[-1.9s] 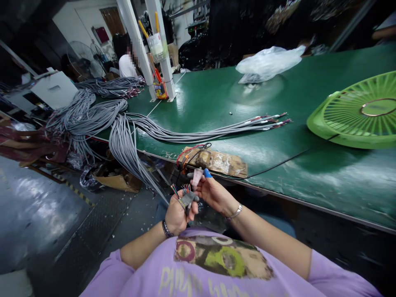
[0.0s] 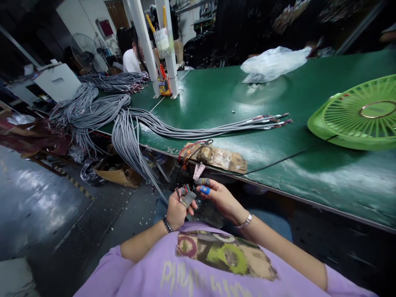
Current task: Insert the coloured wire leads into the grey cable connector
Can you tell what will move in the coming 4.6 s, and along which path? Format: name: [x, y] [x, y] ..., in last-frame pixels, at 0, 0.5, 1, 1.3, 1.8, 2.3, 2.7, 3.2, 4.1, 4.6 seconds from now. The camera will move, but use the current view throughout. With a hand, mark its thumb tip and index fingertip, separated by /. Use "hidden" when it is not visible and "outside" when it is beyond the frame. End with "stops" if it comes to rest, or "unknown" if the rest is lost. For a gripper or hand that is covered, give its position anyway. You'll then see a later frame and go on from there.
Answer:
grey cable end with coloured wire leads: [187, 196] [189, 202] [189, 200] [190, 201] [187, 199] [189, 203] [189, 203] [189, 203] [191, 205] [184, 188]
left hand: [194, 191]/[192, 198] [197, 197]/[195, 207] [197, 197]/[193, 203] [198, 198]/[198, 205] [194, 195]/[192, 202] [191, 204]/[194, 201] [191, 203]/[193, 201] [191, 204]/[193, 199] [201, 207]/[193, 212] [191, 183]/[190, 189]
right hand: [200, 188]/[199, 184] [204, 186]/[204, 179] [194, 192]/[196, 193] [196, 192]/[198, 197] [200, 187]/[201, 192] [195, 190]/[203, 198] [196, 197]/[201, 201] [195, 199]/[198, 199] [198, 202]/[201, 200] [199, 170]/[197, 178]

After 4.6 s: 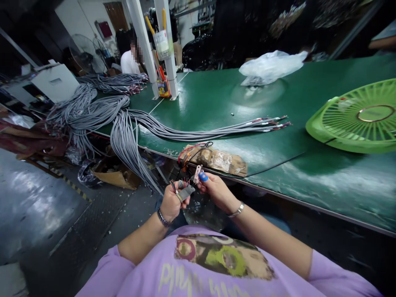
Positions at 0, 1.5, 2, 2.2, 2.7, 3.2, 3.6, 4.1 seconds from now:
grey cable end with coloured wire leads: [184, 191] [185, 199] [186, 194] [188, 195] [196, 211] [196, 210] [192, 204] [189, 202]
left hand: [191, 187]/[190, 192] [192, 196]/[190, 201] [192, 189]/[196, 191] [192, 190]/[195, 186] [205, 222]/[211, 215] [203, 216]/[197, 212] [198, 203]/[197, 212] [195, 198]/[194, 201]
right hand: [200, 173]/[197, 181] [207, 183]/[200, 188] [213, 187]/[208, 187] [216, 190]/[210, 185] [199, 214]/[195, 215] [197, 201]/[200, 202] [195, 198]/[197, 199] [196, 197]/[200, 199]

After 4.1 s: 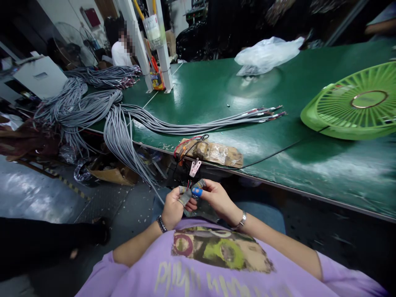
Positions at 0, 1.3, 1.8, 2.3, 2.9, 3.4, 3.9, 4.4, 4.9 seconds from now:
left hand: [192, 191]/[191, 194] [198, 199]/[194, 201] [196, 196]/[194, 201] [197, 197]/[194, 202] [193, 195]/[191, 200] [191, 192]/[190, 197] [189, 191]/[187, 196] [190, 192]/[188, 197] [193, 196]/[190, 201]

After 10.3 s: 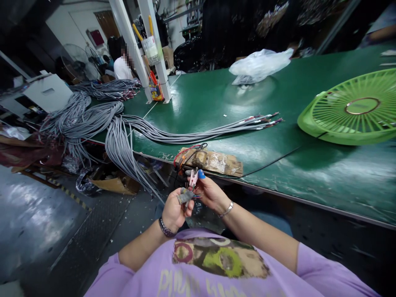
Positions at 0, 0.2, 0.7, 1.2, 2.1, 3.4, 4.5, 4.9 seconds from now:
grey cable end with coloured wire leads: [186, 196] [186, 197] [184, 198] [185, 199] [183, 197] [188, 204] [182, 204] [186, 206]
left hand: [191, 192]/[189, 196] [191, 194]/[189, 197] [188, 193]/[186, 196] [190, 194]/[188, 198] [187, 191]/[185, 194] [192, 199]/[192, 202] [188, 199]/[188, 204] [192, 204]/[192, 207]
right hand: [198, 170]/[191, 176] [202, 169]/[190, 177] [199, 171]/[191, 177] [201, 169]/[193, 177] [196, 171]/[191, 175] [197, 200]/[198, 200] [191, 194]/[191, 198] [185, 198]/[186, 200]

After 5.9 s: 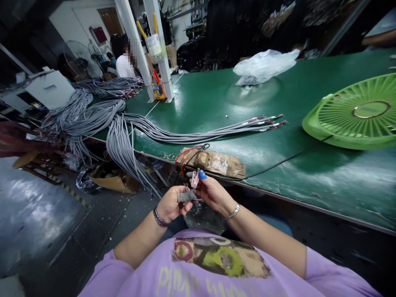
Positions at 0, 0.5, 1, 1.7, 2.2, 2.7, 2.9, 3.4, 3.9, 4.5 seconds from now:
grey cable end with coloured wire leads: [187, 196] [188, 199] [188, 199] [189, 198] [187, 201] [187, 199] [188, 198] [190, 206] [189, 205] [189, 208]
left hand: [194, 193]/[193, 197] [195, 197]/[194, 201] [194, 196]/[192, 200] [196, 195]/[195, 199] [193, 198]/[191, 202] [192, 194]/[192, 198] [194, 194]/[193, 198] [196, 201]/[194, 206] [194, 199]/[193, 202] [198, 205]/[196, 208]
right hand: [199, 172]/[193, 180] [202, 171]/[195, 181] [200, 173]/[193, 181] [200, 170]/[193, 176] [204, 171]/[195, 180] [201, 173]/[193, 179] [200, 170]/[192, 175] [197, 189]/[197, 196] [201, 198]/[197, 194] [192, 197]/[197, 200]

